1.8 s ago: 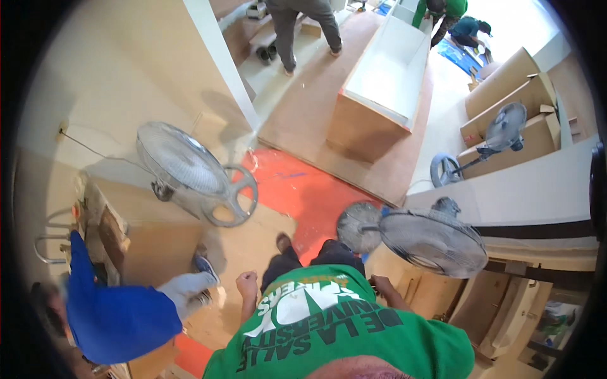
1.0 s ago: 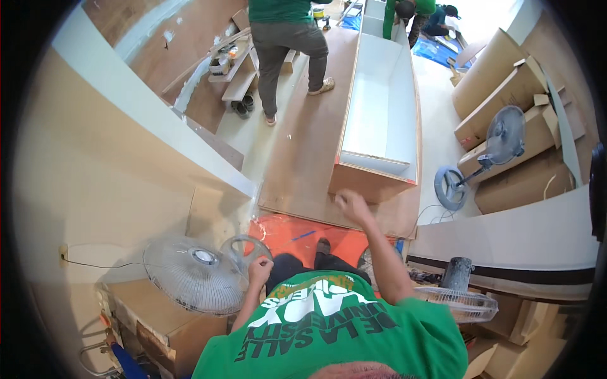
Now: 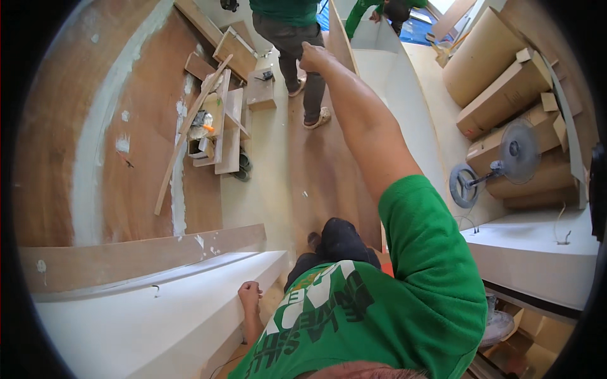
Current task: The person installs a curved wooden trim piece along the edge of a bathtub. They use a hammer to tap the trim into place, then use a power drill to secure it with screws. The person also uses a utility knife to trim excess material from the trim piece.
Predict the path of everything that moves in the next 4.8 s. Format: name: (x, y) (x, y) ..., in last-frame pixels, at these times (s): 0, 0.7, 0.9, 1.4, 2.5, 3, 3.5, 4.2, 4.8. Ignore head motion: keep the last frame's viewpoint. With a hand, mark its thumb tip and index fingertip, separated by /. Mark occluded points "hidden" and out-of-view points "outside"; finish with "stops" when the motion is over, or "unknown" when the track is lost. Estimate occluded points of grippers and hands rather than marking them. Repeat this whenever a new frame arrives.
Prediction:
gray and yellow cordless drill: hidden hidden hidden hidden hidden (309, 11) (305, 12) outside (318, 6)
small metal screw: hidden (330, 101) (322, 82) hidden hidden hidden hidden hidden hidden
left hand: (256, 283)/(258, 283) (271, 200)/(272, 201) (273, 188)/(272, 192) (252, 123)/(254, 126) (315, 22)/(315, 23) (319, 19)/(315, 20) (316, 20)/(307, 19) outside (309, 5)/(323, 5)
right hand: (306, 61)/(306, 51) (328, 99)/(330, 102) (320, 80)/(322, 82) (324, 70)/(327, 74) (351, 105)/(348, 107) (304, 95)/(301, 100) (311, 104)/(309, 109) (331, 10)/(335, 14) (323, 33)/(331, 38)

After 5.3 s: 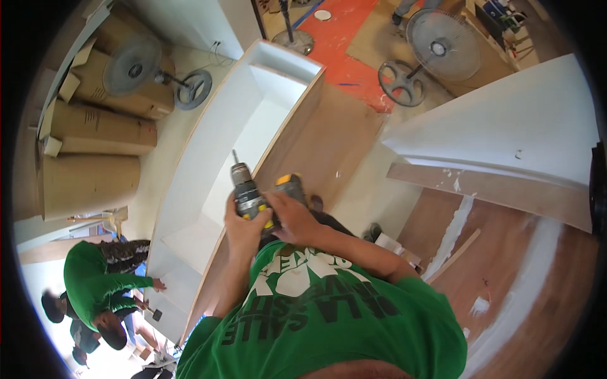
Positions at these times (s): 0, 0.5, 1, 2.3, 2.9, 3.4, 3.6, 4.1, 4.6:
gray and yellow cordless drill: (256, 204) (386, 86) (418, 20) outside outside outside outside outside outside
left hand: (267, 210)/(245, 192) (356, 59)/(354, 62) unknown
right hand: (275, 229)/(265, 195) (382, 102)/(392, 95) (417, 33)/(422, 31) outside outside outside outside outside outside

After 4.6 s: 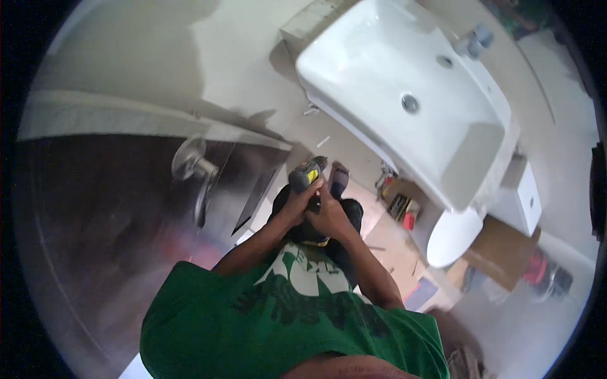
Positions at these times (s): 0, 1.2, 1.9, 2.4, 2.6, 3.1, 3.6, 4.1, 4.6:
gray and yellow cordless drill: (307, 182) (307, 132) (305, 128) (303, 122) stops
left hand: (318, 185)/(319, 175) (308, 128)/(312, 122) (304, 123)/(310, 117) (299, 118)/(308, 113) stops
right hand: (311, 213)/(320, 180) (322, 97)/(313, 100) (317, 88)/(309, 87) (313, 92)/(309, 89) stops

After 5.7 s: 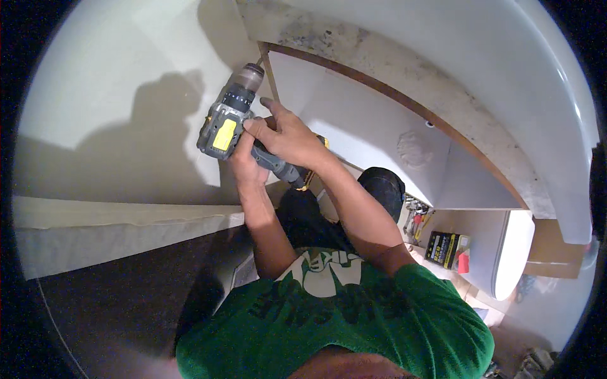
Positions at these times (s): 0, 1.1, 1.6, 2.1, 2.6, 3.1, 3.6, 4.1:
gray and yellow cordless drill: (239, 133) (253, 135) stops
small metal screw: (265, 53) (275, 52) (277, 54) (276, 50) (277, 51) hidden hidden hidden
left hand: (256, 124)/(253, 114) (256, 124)/(266, 116) stops
right hand: (253, 121)/(268, 105) (270, 64)/(260, 65) (272, 63)/(263, 62) (269, 61)/(260, 59) (270, 61)/(260, 60) (271, 60)/(264, 58) (275, 62)/(269, 56) (275, 76)/(264, 79)

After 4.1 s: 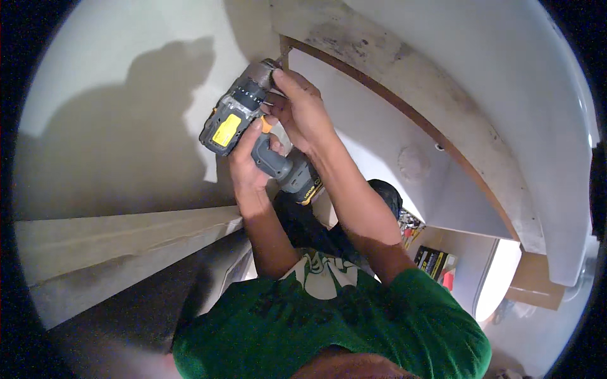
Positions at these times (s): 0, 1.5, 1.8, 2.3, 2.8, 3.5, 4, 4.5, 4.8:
gray and yellow cordless drill: (248, 134) (245, 133) (242, 133) (242, 130) (243, 128) (246, 130) (243, 130) (231, 148) (234, 138)
left hand: (255, 122)/(260, 112) (254, 122)/(259, 117) (252, 123)/(256, 118) (252, 120)/(255, 113) (255, 117)/(256, 111) (259, 118)/(258, 113) (260, 114)/(260, 114) (241, 129)/(248, 124) (243, 119)/(249, 111)
right hand: (279, 72)/(266, 73) (275, 196)/(294, 126) (279, 191)/(291, 155) (279, 188)/(290, 165) (277, 186)/(290, 168) (283, 188)/(293, 165) (281, 185)/(290, 162) (273, 192)/(285, 173) (277, 187)/(292, 168)

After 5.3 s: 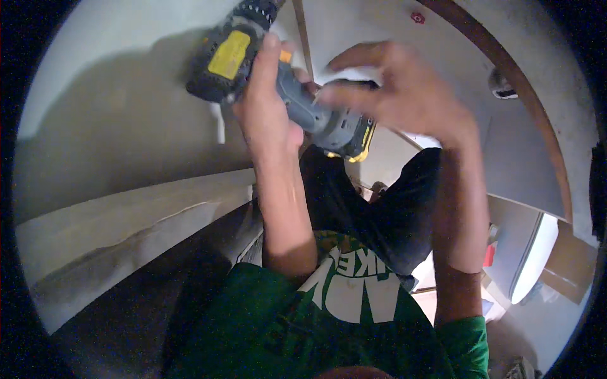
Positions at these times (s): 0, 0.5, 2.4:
gray and yellow cordless drill: (266, 78) (270, 107) (412, 337)
left hand: (272, 42)/(278, 48) (286, 81)/(277, 81) unknown
right hand: (339, 85)/(348, 60) (355, 7)/outside (415, 335)/(423, 333)

